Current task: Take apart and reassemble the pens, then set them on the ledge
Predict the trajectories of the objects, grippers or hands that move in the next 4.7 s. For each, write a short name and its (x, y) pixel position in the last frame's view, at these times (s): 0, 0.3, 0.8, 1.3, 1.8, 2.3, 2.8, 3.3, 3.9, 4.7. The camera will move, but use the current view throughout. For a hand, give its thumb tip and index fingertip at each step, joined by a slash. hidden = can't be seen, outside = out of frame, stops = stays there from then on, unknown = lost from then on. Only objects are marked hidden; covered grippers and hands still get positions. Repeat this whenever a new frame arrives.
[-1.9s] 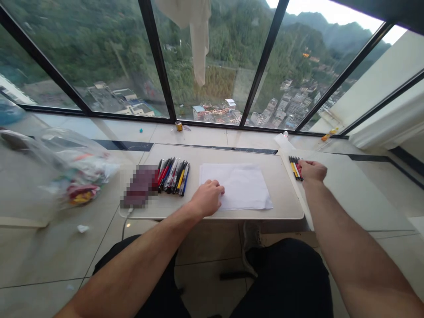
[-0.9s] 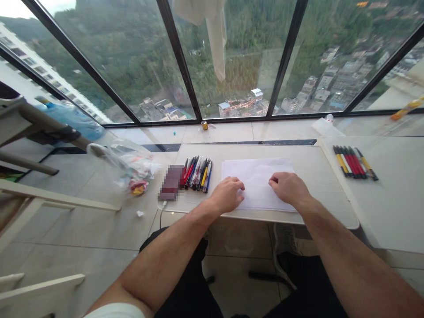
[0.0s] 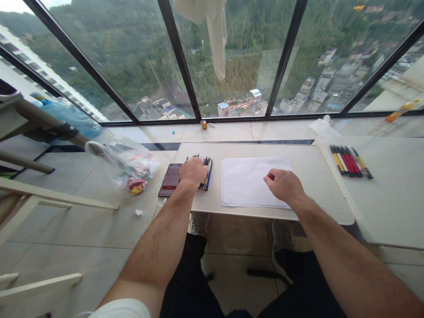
clear white pen barrel: hidden hidden hidden (245, 179) (253, 177) (254, 177) (258, 176) (259, 179) (261, 174) (259, 175)
left hand: (206, 167)/(204, 168) (211, 170)/(207, 170) (214, 170)/(210, 171) (249, 179)/(244, 182) (252, 186)/(249, 187) (250, 185)/(249, 190) (253, 186)/(252, 193) (258, 188)/(257, 193) (257, 185)/(251, 186) (251, 180)/(250, 185)
right hand: (267, 177)/(269, 181) (266, 176)/(269, 181) (266, 176)/(268, 181) (257, 168)/(257, 172) (262, 164)/(264, 169) (263, 162)/(268, 172) (264, 162)/(270, 171) (266, 162)/(272, 171) stops

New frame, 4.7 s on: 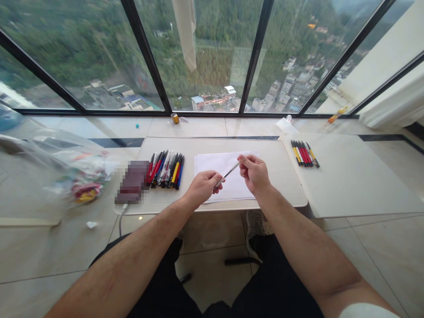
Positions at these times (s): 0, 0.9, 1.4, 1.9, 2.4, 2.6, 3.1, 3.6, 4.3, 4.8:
clear white pen barrel: (231, 170) (230, 169) (231, 168) (236, 164) (234, 162) (238, 160) (246, 159) (239, 163) (232, 164) (235, 162)
small pen tip section: hidden hidden hidden (221, 176) (219, 175) (219, 175) (206, 173) hidden hidden hidden
left hand: (224, 176)/(223, 181) (225, 178)/(220, 177) (223, 177)/(222, 180) (223, 176)/(222, 179) (222, 173)/(219, 178) (222, 175)/(220, 178) (208, 165)/(207, 168) (206, 167)/(202, 167) (229, 180)/(226, 180) (226, 182)/(224, 181)
right hand: (239, 155)/(244, 163) (238, 155)/(243, 163) (239, 154)/(244, 162) (243, 152)/(242, 158) (227, 164)/(228, 166) (231, 160)/(233, 162) (238, 160)/(241, 164) (233, 168)/(235, 171) (225, 169)/(228, 172) (232, 160)/(232, 162)

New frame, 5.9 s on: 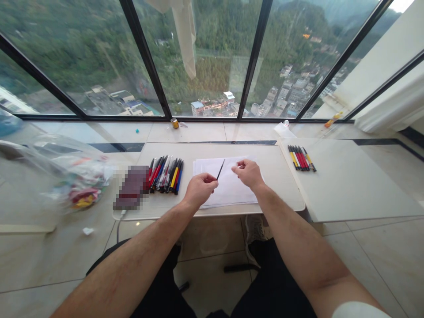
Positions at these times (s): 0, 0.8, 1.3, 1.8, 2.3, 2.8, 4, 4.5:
clear white pen barrel: (237, 168) (229, 170) (228, 170) hidden hidden hidden (227, 172) (227, 172)
thin black ink refill: (221, 170) (219, 170) (213, 170) (209, 168) (211, 165) (214, 164) (212, 171) (212, 171)
left hand: (219, 183)/(217, 183) (218, 183)/(216, 184) (213, 183)/(212, 183) (209, 180)/(208, 181) (214, 178)/(211, 179) (210, 173)/(208, 175) (192, 175)/(192, 178) (193, 175)/(193, 179)
right hand: (233, 166)/(236, 166) (226, 160)/(227, 167) (225, 162)/(228, 167) (220, 173)/(224, 175) (216, 177)/(221, 180) (217, 179)/(219, 184) (266, 171)/(267, 173) (260, 169)/(261, 171)

